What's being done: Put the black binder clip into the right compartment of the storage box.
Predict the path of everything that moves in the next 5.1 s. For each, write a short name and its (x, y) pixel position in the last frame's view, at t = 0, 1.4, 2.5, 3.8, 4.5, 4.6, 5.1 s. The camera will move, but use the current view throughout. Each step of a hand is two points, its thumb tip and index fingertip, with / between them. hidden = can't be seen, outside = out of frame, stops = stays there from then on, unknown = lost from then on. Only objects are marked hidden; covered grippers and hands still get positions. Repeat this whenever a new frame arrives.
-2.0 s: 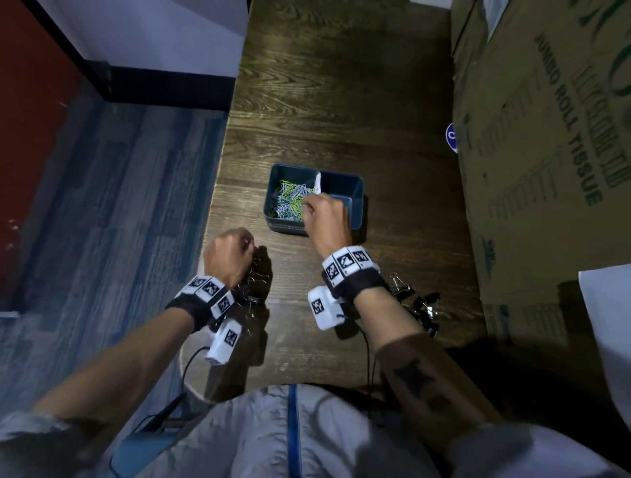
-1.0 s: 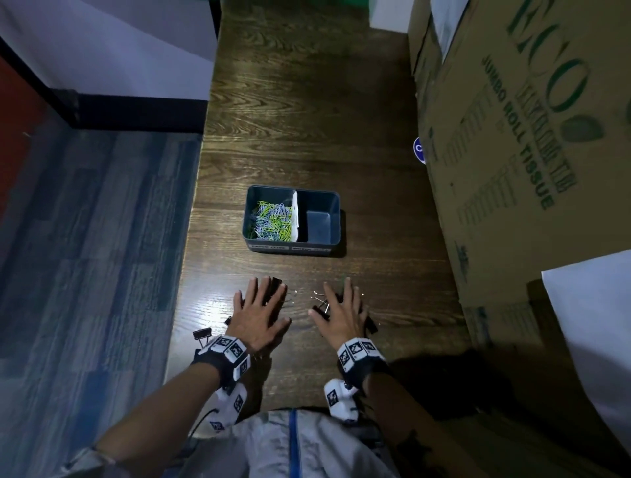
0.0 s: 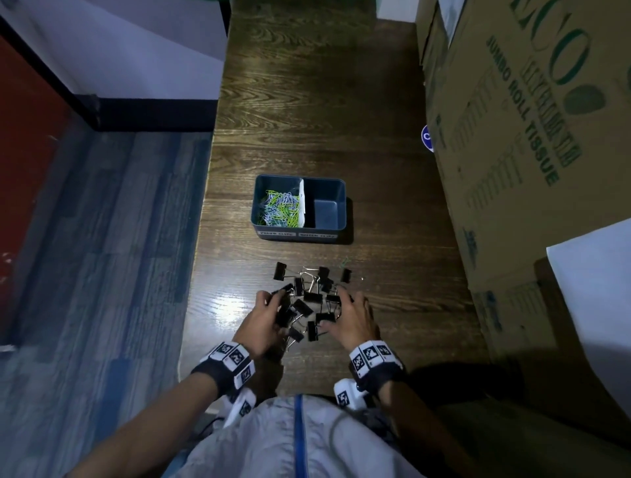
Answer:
black binder clip: hidden hidden hidden (335, 292) (339, 207) (334, 204) hidden
left hand: (285, 331)/(285, 289) (297, 286)/(300, 280) (280, 339)/(274, 294) (283, 297)/(296, 285) (305, 230)/(311, 227) (294, 251)/(299, 248) (296, 313)/(318, 262)
right hand: (323, 323)/(340, 288) (327, 294)/(322, 283) (332, 310)/(334, 279) (329, 303)/(326, 294) (329, 219)/(328, 203) (328, 215)/(328, 194) (327, 325)/(331, 277)

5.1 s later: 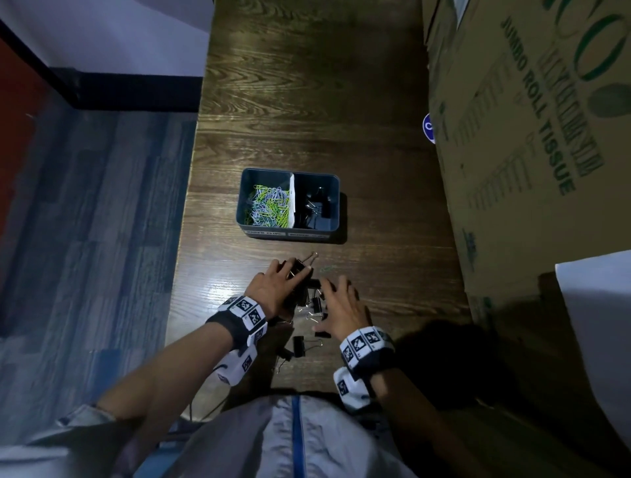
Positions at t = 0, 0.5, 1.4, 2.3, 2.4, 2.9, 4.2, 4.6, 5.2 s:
black binder clip: hidden hidden hidden (287, 272) (287, 272) (287, 272) (291, 278) (289, 279) (308, 212)
black binder clip: hidden hidden hidden hidden hidden hidden (322, 297) (334, 296) (337, 214)
black binder clip: hidden hidden hidden (308, 300) (311, 298) (325, 234) hidden hidden hidden
left hand: (285, 316)/(308, 263) (290, 304)/(300, 263) (299, 220)/(304, 220) (270, 323)/(285, 294) (267, 316)/(284, 291) (272, 312)/(286, 290) (287, 317)/(301, 286) (289, 303)/(294, 283) (309, 216)/(315, 204)
right hand: (317, 330)/(322, 279) (313, 313)/(319, 284) (335, 238)/(336, 230) (304, 310)/(302, 295) (305, 307)/(303, 297) (316, 242)/(314, 239) (325, 311)/(315, 286) (328, 304)/(330, 301) (331, 226)/(334, 220)

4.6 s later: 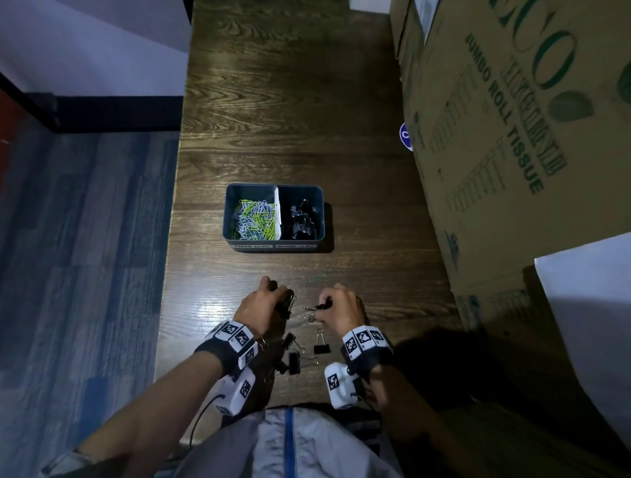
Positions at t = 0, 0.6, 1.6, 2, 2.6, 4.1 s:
black binder clip: (321, 348) (321, 348) (312, 332) (330, 292) (309, 222) hidden
black binder clip: (279, 291) (294, 223) hidden hidden hidden hidden
black binder clip: (324, 305) (322, 223) hidden hidden hidden hidden
black binder clip: hidden hidden (262, 309) (279, 280) hidden hidden
left hand: (280, 314)/(285, 295) (295, 227)/(300, 215) (273, 334)/(276, 317) (273, 292)/(285, 283) (284, 303)/(284, 284) (292, 246)/(289, 239)
right hand: (320, 313)/(321, 310) (317, 235)/(320, 229) (309, 341)/(306, 328) (323, 297)/(323, 291) (305, 224)/(306, 219) (325, 249)/(320, 247)

